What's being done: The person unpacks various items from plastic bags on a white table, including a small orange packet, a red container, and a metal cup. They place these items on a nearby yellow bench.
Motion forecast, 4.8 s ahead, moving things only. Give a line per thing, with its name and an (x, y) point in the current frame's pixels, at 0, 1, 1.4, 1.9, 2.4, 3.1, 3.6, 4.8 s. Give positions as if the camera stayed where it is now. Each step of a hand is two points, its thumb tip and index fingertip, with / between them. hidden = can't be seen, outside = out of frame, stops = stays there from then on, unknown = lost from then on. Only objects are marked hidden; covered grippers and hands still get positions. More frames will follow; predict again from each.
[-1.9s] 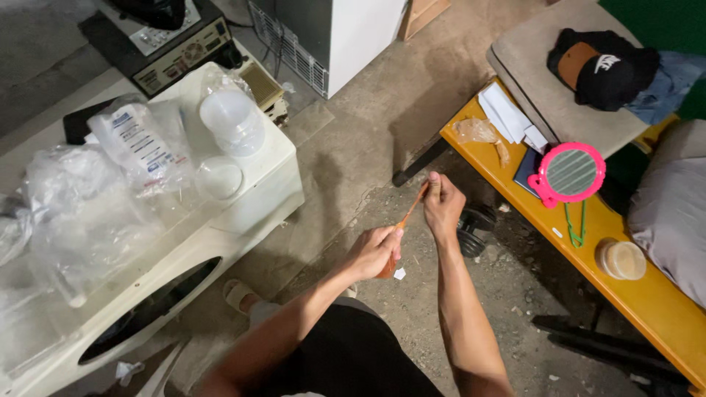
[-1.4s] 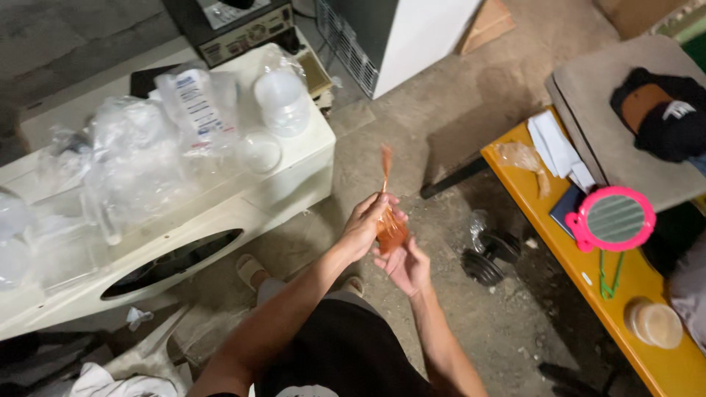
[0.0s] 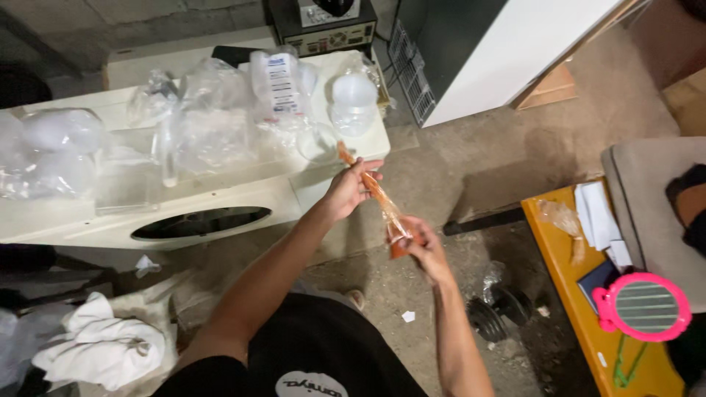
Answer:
plastic bag of orange-red sauce: (394, 226) (343, 113) (332, 101) (330, 104) (326, 111) (321, 113) stops
left hand: (363, 155)/(387, 163) (306, 130)/(314, 113) (288, 127)/(300, 120) (312, 135)/(316, 119) (322, 133)/(321, 122) (329, 135)/(325, 129) (313, 102)/(312, 95) (310, 99)/(311, 96)
right hand: (400, 242)/(401, 221) (336, 116)/(345, 105) (333, 113)/(340, 96) (332, 109)/(329, 93) (327, 103)/(320, 94) (322, 98)/(320, 92) (324, 105)/(327, 100) (329, 119)/(334, 111)

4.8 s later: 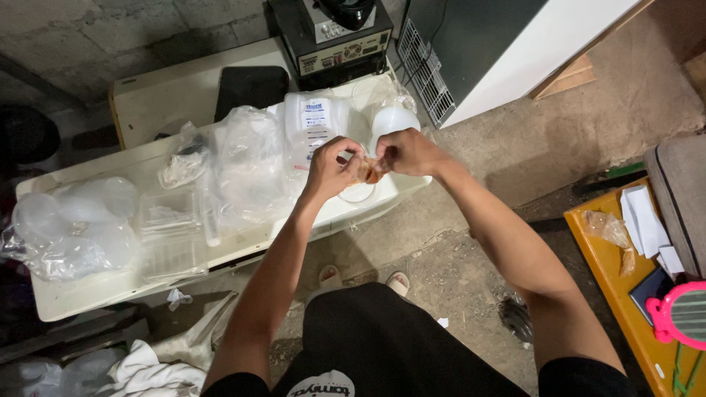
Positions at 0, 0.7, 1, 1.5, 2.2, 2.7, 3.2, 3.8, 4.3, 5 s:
left hand: (359, 155)/(359, 151) (362, 153)/(362, 150) (342, 168)/(332, 163) (358, 192)/(348, 175) (366, 187)/(363, 186) (370, 191)/(359, 180) (367, 177)/(358, 176) (364, 187)/(360, 184) (365, 194)/(353, 188) (375, 186)/(367, 182)
right hand: (379, 171)/(383, 161) (384, 158)/(383, 155) (370, 153)/(369, 151) (365, 157)/(367, 153) (373, 146)/(375, 145) (370, 157)/(367, 153) (368, 156)/(369, 154) (366, 154)/(369, 150) (370, 156)/(372, 153) (370, 158)/(369, 151)

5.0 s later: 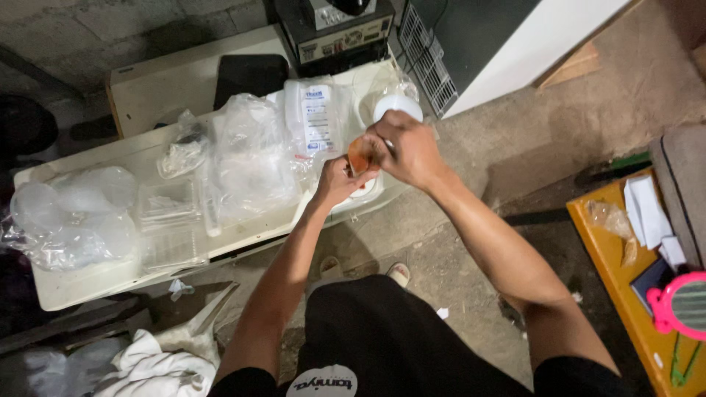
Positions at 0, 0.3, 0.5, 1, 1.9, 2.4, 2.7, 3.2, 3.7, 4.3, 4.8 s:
left hand: (376, 174)/(368, 169) (374, 174)/(363, 167) (376, 174)/(365, 168) (375, 174)/(367, 170) (369, 173)/(364, 163) (351, 184)/(342, 181) (356, 176)/(344, 163) (366, 163)/(359, 160) (364, 162)/(357, 158) (357, 169)/(349, 165) (356, 171)/(350, 167)
right hand: (372, 144)/(371, 137) (366, 144)/(369, 141) (368, 146)/(371, 142) (372, 150)/(374, 146) (367, 146)/(371, 141) (365, 140)/(368, 136) (367, 136)/(371, 134) (375, 137)/(376, 131) (370, 133)/(374, 127) (368, 134)/(369, 128) (368, 125)/(372, 119)

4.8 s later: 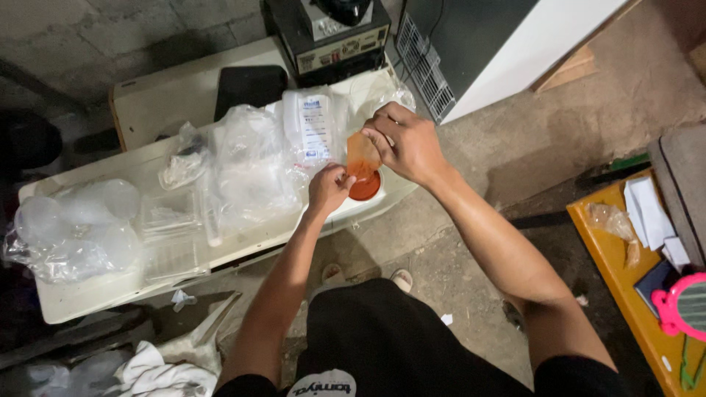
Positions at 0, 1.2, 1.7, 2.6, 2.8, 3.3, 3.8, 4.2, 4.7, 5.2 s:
right hand: (363, 134)/(367, 127) (367, 138)/(369, 132) (368, 138)/(373, 134) (366, 140)/(372, 136) (365, 140)/(373, 136) (365, 141)/(371, 138) (369, 141)/(373, 138) (369, 145)/(376, 142) (372, 141)/(379, 139) (375, 134)/(383, 133)

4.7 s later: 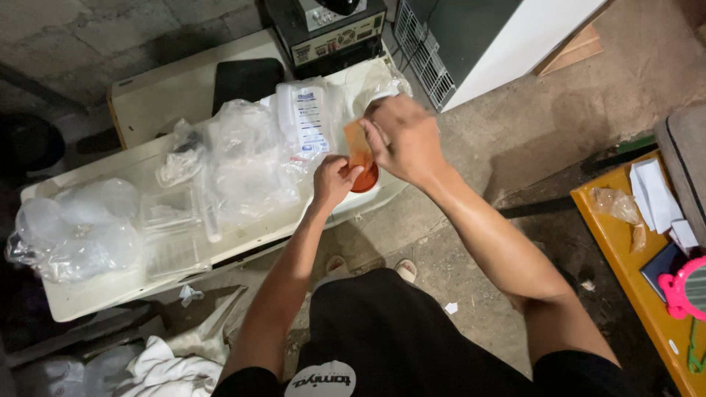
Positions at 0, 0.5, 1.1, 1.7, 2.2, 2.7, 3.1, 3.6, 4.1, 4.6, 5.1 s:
plastic bag of orange-red sauce: (357, 147) (363, 143) (358, 145) (370, 155) (463, 284) (570, 350) outside (609, 372) (667, 295) (647, 237) (632, 232)
left hand: (362, 166)/(352, 162) (361, 165)/(355, 160) (358, 168)/(354, 158) (353, 184)/(373, 196) (456, 228)/(467, 235) (589, 346)/(579, 337) outside (638, 382)/(644, 374) (586, 292)/(582, 263) (546, 260)/(538, 249) (550, 239)/(539, 228)
right hand: (366, 129)/(373, 127) (368, 122)/(376, 120) (364, 119)/(370, 115) (385, 146)/(388, 141) (477, 366)/(476, 356) outside outside (607, 382)/(616, 375) (688, 294)/(683, 286) (641, 215)/(634, 213) (642, 218)/(642, 207)

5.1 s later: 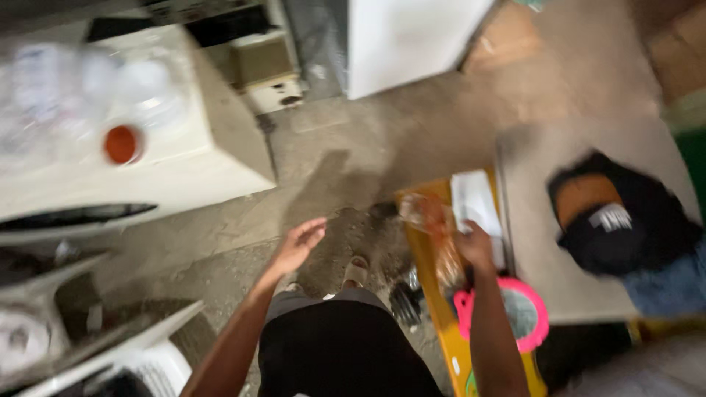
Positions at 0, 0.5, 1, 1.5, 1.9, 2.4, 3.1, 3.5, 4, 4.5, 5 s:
small clear plastic cup: (122, 144) (122, 144) (122, 144) (122, 144) (122, 144) (122, 144) (130, 145) (130, 145) (131, 151) (96, 175) (52, 195)
round clear plastic lid: hidden hidden hidden hidden (151, 22) (119, 135) (137, 141) (136, 142) (138, 149) (106, 173) (67, 194)
left hand: (322, 234)/(325, 221) (264, 224)/(248, 197) (135, 222)/(137, 210) (128, 213)/(136, 208) (116, 182)/(127, 179) (131, 173)/(143, 177) (130, 146)/(134, 153) (130, 147)/(130, 151) (132, 154)/(129, 154) (115, 169)/(124, 154) (81, 169)/(116, 175)
right hand: (451, 227)/(460, 215) (259, 196)/(239, 208) (178, 114)/(163, 106) (152, 22)/(172, 28) outside/(154, 3) (127, 174)/(120, 158) (130, 172)/(129, 161) (134, 140)/(150, 136) (135, 147)/(159, 136) (75, 200)/(75, 143) (34, 226)/(32, 152)

